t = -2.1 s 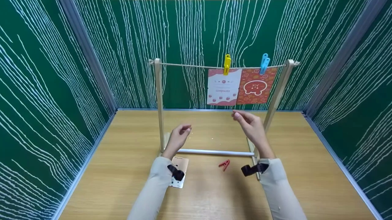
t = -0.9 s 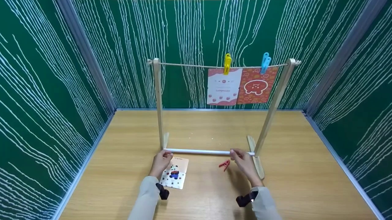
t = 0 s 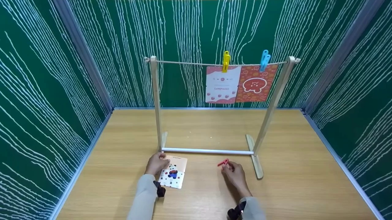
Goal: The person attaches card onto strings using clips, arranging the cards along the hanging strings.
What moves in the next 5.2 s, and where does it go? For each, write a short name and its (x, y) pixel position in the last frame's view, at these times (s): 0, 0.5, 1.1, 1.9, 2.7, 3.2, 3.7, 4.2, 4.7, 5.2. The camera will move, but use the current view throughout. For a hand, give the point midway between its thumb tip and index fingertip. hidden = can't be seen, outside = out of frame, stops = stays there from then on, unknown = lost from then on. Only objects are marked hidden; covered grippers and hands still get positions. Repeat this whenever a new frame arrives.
peach and white polka-dot panda card: (173, 172) (173, 172) (174, 172) (175, 173) (175, 175) (176, 175) (177, 176) (175, 173) (174, 164) (175, 153)
red clothespin: (224, 163) (223, 163) (222, 162) (223, 162) (225, 162) (226, 161) (226, 164) (226, 164) (224, 162) (220, 151)
left hand: (175, 157) (177, 159) (179, 161) (178, 162) (176, 159) (176, 161) (178, 164) (178, 161) (176, 153) (176, 143)
right hand: (231, 165) (229, 162) (229, 162) (231, 164) (234, 163) (235, 164) (236, 162) (237, 161) (235, 157) (231, 146)

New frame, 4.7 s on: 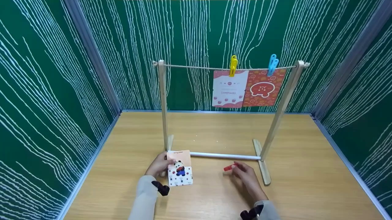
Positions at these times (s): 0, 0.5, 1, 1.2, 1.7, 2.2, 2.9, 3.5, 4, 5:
peach and white polka-dot panda card: (179, 168) (181, 156) (183, 142) (184, 137) (185, 123) (188, 110) (191, 100) (192, 94) (191, 89) (190, 88)
red clothespin: (230, 167) (227, 156) (222, 141) (221, 133) (219, 117) (217, 102) (214, 82) (213, 70) (210, 64) (197, 65)
left hand: (182, 157) (182, 147) (184, 133) (183, 128) (185, 115) (187, 102) (190, 91) (190, 82) (190, 77) (189, 74)
right hand: (241, 162) (237, 151) (232, 137) (232, 129) (231, 113) (230, 99) (228, 78) (227, 65) (222, 58) (208, 58)

